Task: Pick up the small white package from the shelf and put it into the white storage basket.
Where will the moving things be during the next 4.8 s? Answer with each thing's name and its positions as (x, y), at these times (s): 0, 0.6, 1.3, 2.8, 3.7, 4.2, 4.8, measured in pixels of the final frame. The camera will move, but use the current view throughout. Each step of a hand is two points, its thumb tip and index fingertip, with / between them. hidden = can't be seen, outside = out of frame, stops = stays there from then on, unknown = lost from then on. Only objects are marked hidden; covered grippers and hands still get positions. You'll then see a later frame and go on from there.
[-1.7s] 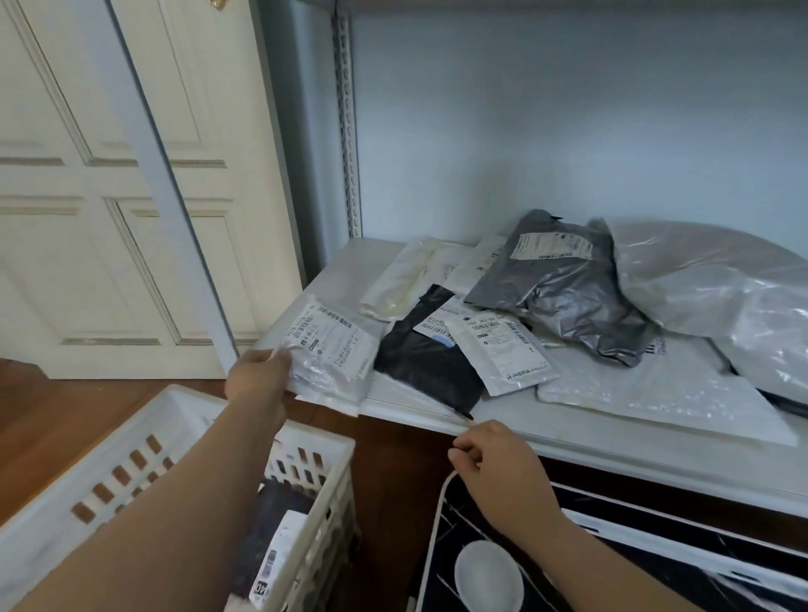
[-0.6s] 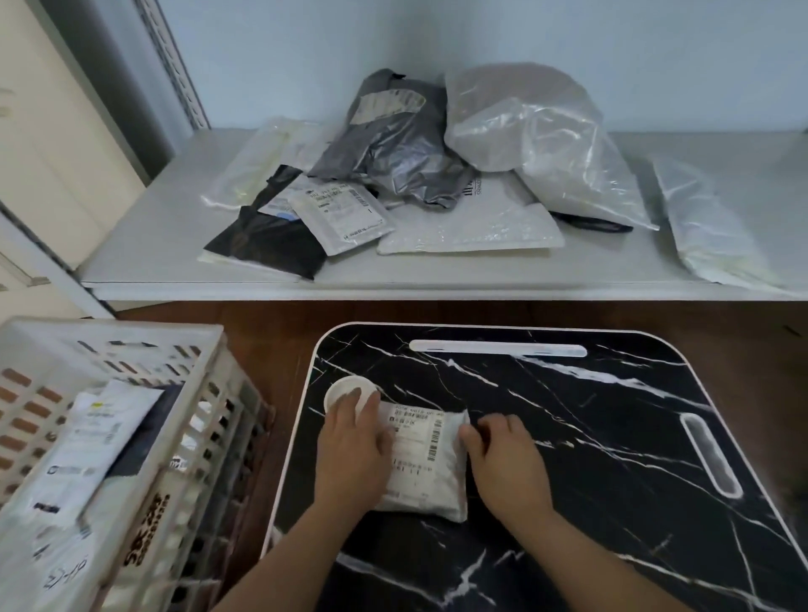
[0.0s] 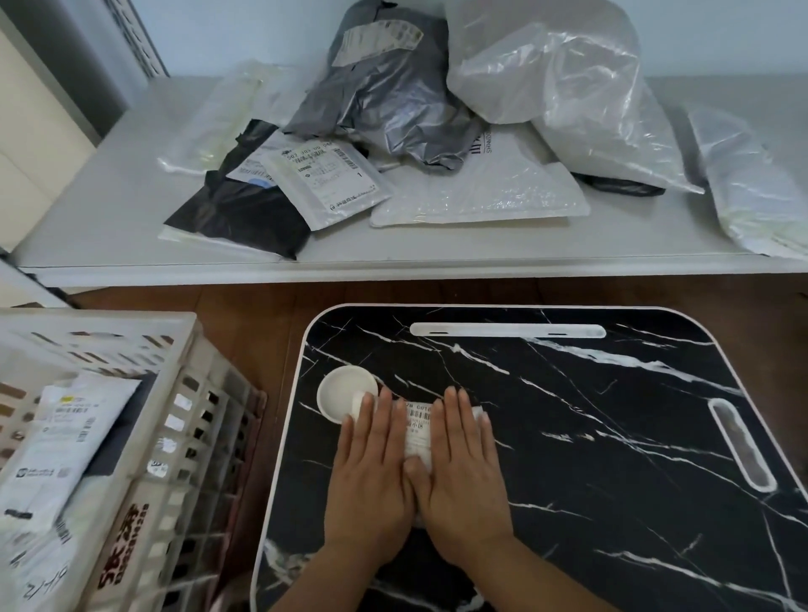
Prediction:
small puffy white package: (422, 452) (418, 453) (416, 458) (301, 563) outside (99, 512) (106, 520)
left hand: (411, 450)/(397, 403) (412, 446)/(399, 402) (413, 449)/(405, 412) (317, 425)/(327, 413) outside (103, 503)/(86, 479) (180, 523)/(168, 463)
right hand: (412, 446)/(442, 401) (414, 444)/(437, 404) (415, 446)/(428, 406) (425, 350)/(413, 412) (27, 459)/(43, 417) (13, 464)/(99, 444) (42, 457)/(113, 434)

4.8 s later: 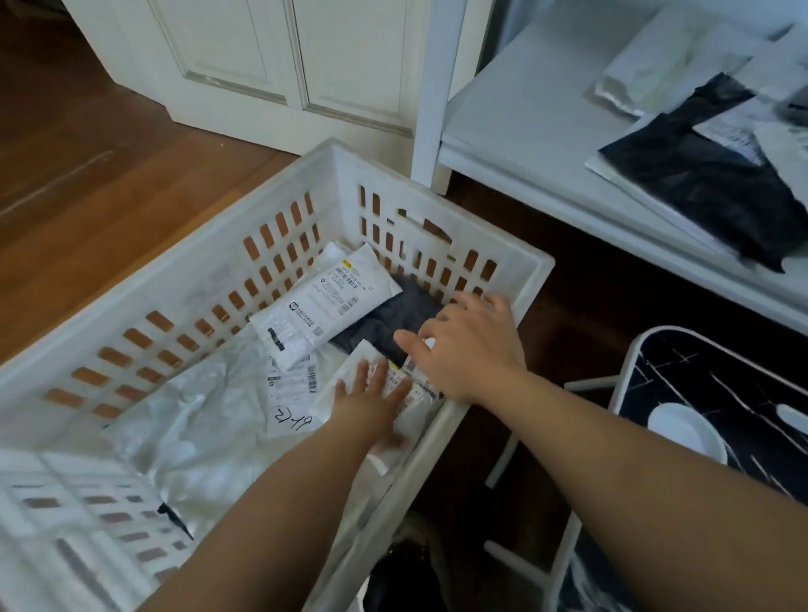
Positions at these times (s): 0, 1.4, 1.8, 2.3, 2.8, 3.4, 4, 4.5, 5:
small puffy white package: (376, 404) (371, 384) stops
small flat white package with printed label: (785, 158) (792, 242) (756, 521) (718, 562) (729, 572) (727, 567) (766, 564) (741, 431) (463, 267)
left hand: (404, 438)/(407, 373) outside (785, 518)/(790, 502) (804, 550)/(730, 499) (796, 556)/(759, 493) (785, 557)/(746, 493) outside outside (427, 297)/(423, 275)
right hand: (397, 327)/(421, 331) outside outside outside (795, 566)/(807, 515) outside outside outside (530, 281)/(521, 288)

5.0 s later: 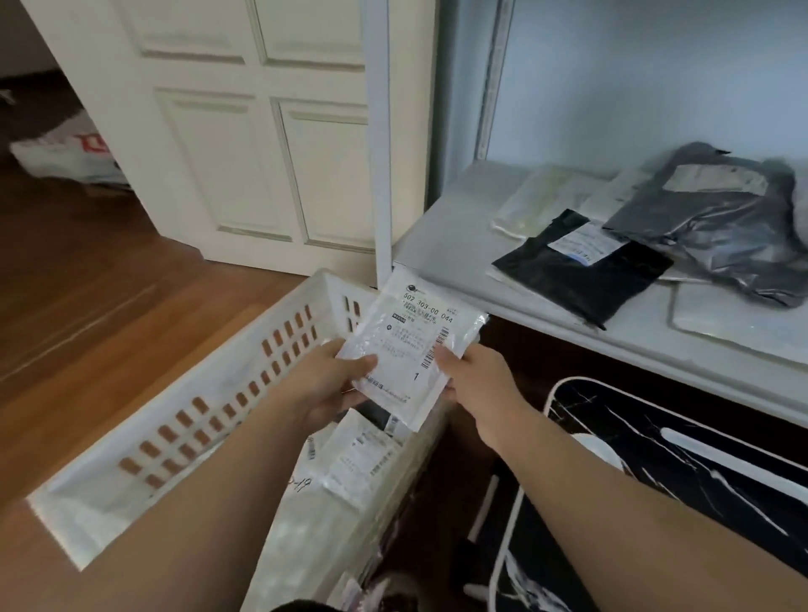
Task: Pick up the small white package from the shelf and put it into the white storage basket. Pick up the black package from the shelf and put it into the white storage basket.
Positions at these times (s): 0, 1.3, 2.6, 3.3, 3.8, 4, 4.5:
small flat white package with printed label: (412, 346) (324, 559) hidden hidden hidden hidden hidden
black package with white and blue label: (582, 265) (582, 265) (583, 262) (721, 471) (682, 607) (688, 608) (689, 600)
left hand: (377, 364)/(376, 352) (296, 530)/(301, 506) (555, 313)/(546, 324) (747, 508)/(719, 459) (679, 579)/(632, 513) (682, 531)/(649, 485) (706, 571)/(677, 509)
right hand: (433, 347)/(426, 351) (339, 451)/(349, 443) (619, 316)/(612, 305) outside outside outside/(807, 526) (721, 569)/(748, 537)

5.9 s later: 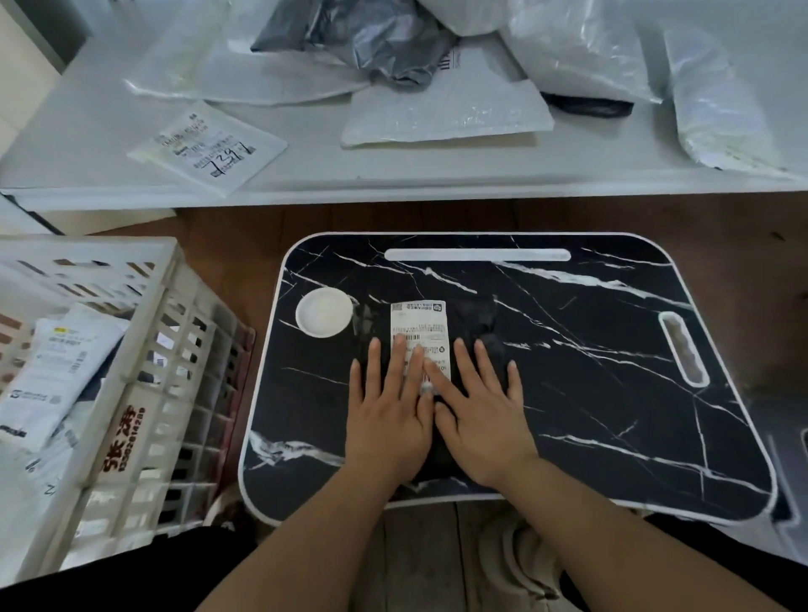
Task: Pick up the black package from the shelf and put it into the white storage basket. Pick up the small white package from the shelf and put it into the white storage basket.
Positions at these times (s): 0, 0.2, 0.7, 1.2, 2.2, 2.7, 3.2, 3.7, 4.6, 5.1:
black package with white and blue label: (427, 385) (428, 391) (427, 382) (431, 379) (279, 244) (125, 272) (117, 473) (112, 508) (71, 520) (37, 486)
left hand: (423, 388)/(413, 348) (425, 385)/(412, 353) (428, 385)/(410, 337) (414, 382)/(375, 333) (130, 335)/(131, 293) outside outside (92, 501)/(53, 455) (16, 511)/(45, 459) (88, 313)/(100, 302)
right hand: (439, 398)/(427, 351) (437, 399)/(430, 360) (448, 403)/(448, 346) (439, 383)/(480, 335) (215, 236)/(231, 273) outside (25, 445)/(54, 418) (14, 442)/(47, 418) (15, 447)/(51, 426) (207, 297)/(225, 268)

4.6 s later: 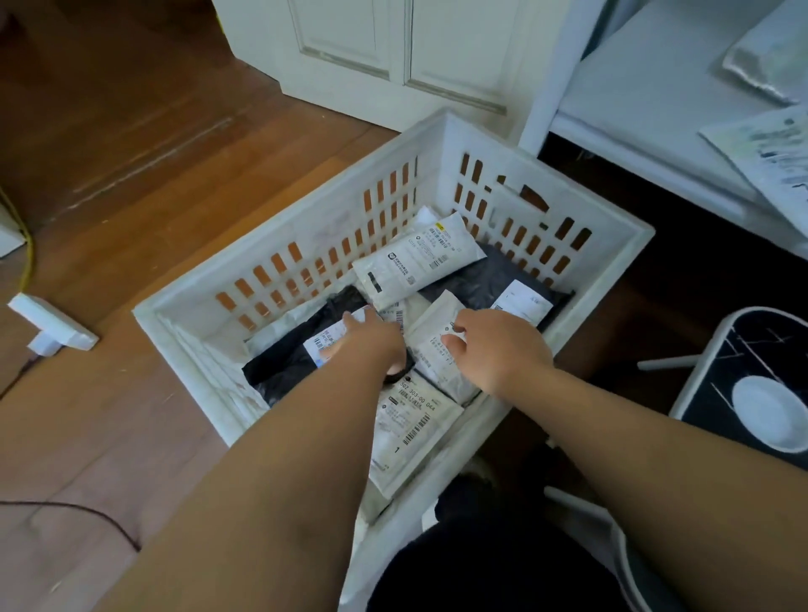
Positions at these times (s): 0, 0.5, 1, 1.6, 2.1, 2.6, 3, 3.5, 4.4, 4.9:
black package with white and blue label: (316, 356) (309, 318) stops
small white package marked 7397: (770, 158) (770, 158) (770, 158) outside outside outside outside outside outside (711, 238)
left hand: (371, 359)/(388, 326) (642, 280)/(624, 266) outside outside outside outside outside outside outside (664, 264)/(638, 276)
right hand: (444, 328)/(455, 323) (780, 347)/(785, 319) outside outside outside outside outside outside outside (709, 286)/(704, 278)

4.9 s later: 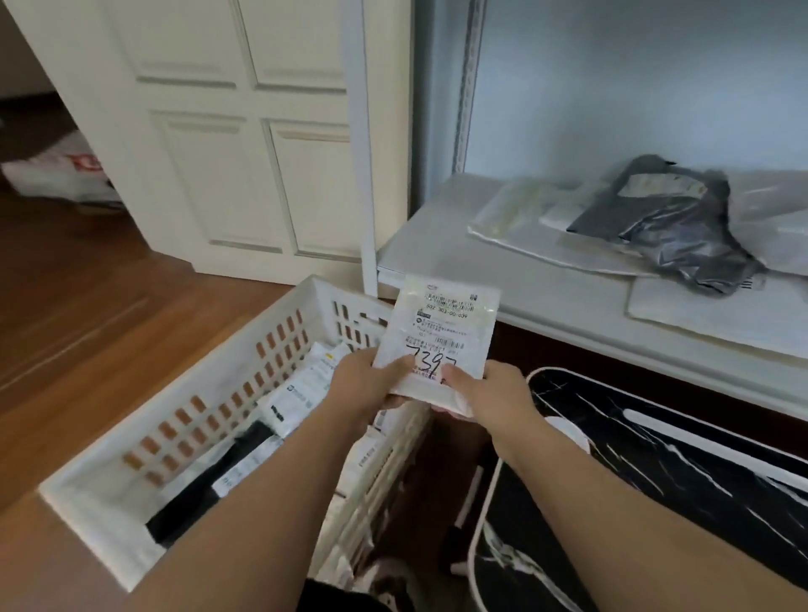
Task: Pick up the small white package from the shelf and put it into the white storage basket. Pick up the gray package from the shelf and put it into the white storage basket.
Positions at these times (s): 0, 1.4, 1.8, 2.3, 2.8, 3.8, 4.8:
small white package marked 7397: (437, 341) (384, 397) (389, 403) (403, 386) stops
large gray plastic package: (667, 222) (667, 222) (667, 222) (667, 222) (661, 224) (622, 390) (607, 535)
left hand: (413, 361)/(406, 370) (397, 433)/(396, 395) (388, 401)/(396, 366) (504, 342)/(504, 307) (613, 313)/(591, 294) (616, 332)/(634, 332) (549, 390)/(544, 399)
right hand: (443, 367)/(441, 364) (390, 375)/(395, 362) (392, 368)/(395, 342) (582, 359)/(598, 369) (735, 314)/(718, 290) outside/(782, 421) (720, 470)/(762, 441)

